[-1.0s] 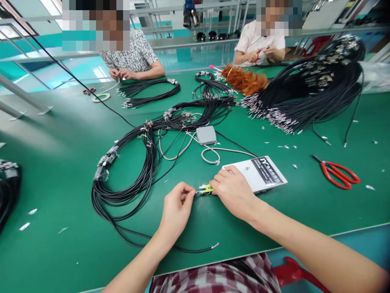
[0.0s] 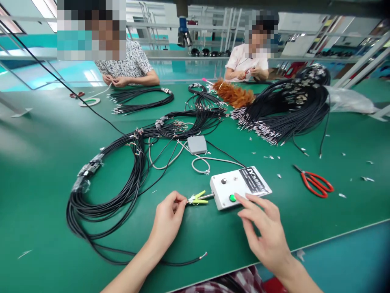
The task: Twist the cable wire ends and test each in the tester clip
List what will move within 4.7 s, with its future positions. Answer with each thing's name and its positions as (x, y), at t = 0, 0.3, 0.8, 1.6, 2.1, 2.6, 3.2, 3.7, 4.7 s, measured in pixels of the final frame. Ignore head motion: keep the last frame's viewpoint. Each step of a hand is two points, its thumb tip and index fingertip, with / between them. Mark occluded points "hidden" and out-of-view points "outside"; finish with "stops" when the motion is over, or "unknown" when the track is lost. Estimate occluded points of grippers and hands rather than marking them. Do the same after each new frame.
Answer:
single black cable: (113, 249) (105, 253) hidden hidden hidden hidden hidden hidden hidden
single black cable: (122, 263) (122, 263) (122, 263) (122, 261) (119, 259) (119, 256) (120, 262) (121, 265) (101, 269)
left hand: (188, 199)/(186, 206) (179, 202)/(178, 208) (101, 162)/(103, 161) (193, 244)/(192, 257) (195, 238)/(191, 249) (197, 234)/(187, 241) (196, 226)/(192, 230) (190, 225)/(190, 231) (183, 205)/(182, 211)
right hand: (247, 212)/(240, 215) (240, 211)/(235, 215) (231, 239)/(221, 238) (208, 228)/(202, 236) (197, 230)/(196, 234) (197, 229)/(194, 230) (192, 228)/(194, 238) (203, 227)/(199, 222) (202, 202)/(203, 200)

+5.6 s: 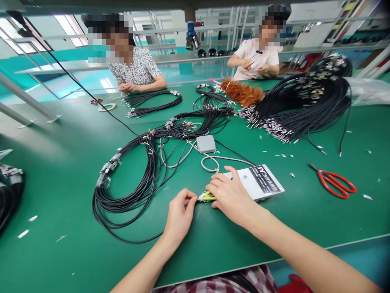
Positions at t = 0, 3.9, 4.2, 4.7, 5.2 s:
taped bundle of black cables: hidden hidden (88, 233) (79, 228) (65, 220)

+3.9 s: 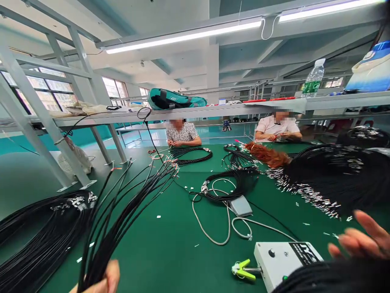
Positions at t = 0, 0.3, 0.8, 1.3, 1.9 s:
taped bundle of black cables: hidden (126, 274) (130, 262) (135, 247) (135, 248)

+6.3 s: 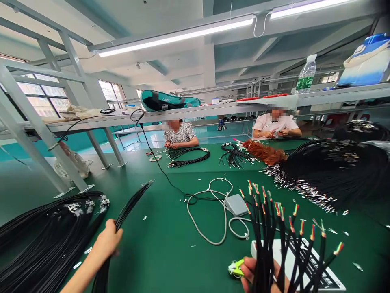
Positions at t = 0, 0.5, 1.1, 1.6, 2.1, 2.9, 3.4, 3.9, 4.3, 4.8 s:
taped bundle of black cables: hidden (159, 257) (138, 238) (131, 240) (134, 236) stops

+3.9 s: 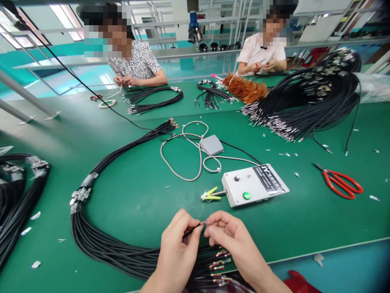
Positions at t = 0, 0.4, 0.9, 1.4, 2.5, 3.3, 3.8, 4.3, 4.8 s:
single black cable: (189, 233) (186, 235) (186, 228) (186, 222) (187, 226) (151, 238) (150, 240) (152, 247) (135, 213)
left hand: (197, 223)/(200, 235) (199, 223)/(200, 233) (202, 220)/(198, 228) (197, 215)/(194, 208) (197, 215)/(201, 222) (199, 195)/(197, 200) (200, 196)/(198, 201) (192, 197)/(190, 203) (146, 149)/(141, 145)
right hand: (207, 227)/(206, 227) (203, 223)/(206, 230) (204, 219)/(200, 217) (195, 215)/(195, 218) (209, 213)/(209, 220) (216, 193)/(216, 198) (256, 198)/(255, 197) (251, 211)/(253, 217) (250, 233)/(244, 231)

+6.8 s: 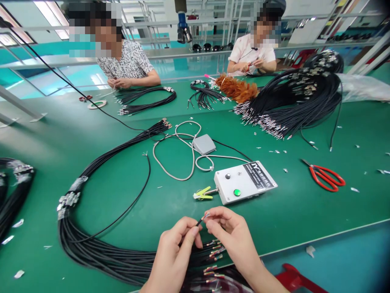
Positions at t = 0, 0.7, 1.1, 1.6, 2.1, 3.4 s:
single black cable: (197, 224) (196, 222) (192, 226) (187, 228) (177, 211) (180, 203)
left hand: (199, 227)/(201, 242) (198, 223)/(200, 229) (204, 217)/(204, 219) (197, 217)/(202, 225) (190, 201)/(189, 209) (192, 195)/(191, 201)
right hand: (204, 221)/(203, 217) (198, 217)/(200, 221) (202, 219)/(204, 227) (210, 218)/(206, 211) (208, 194)/(205, 192) (248, 212)/(242, 218)

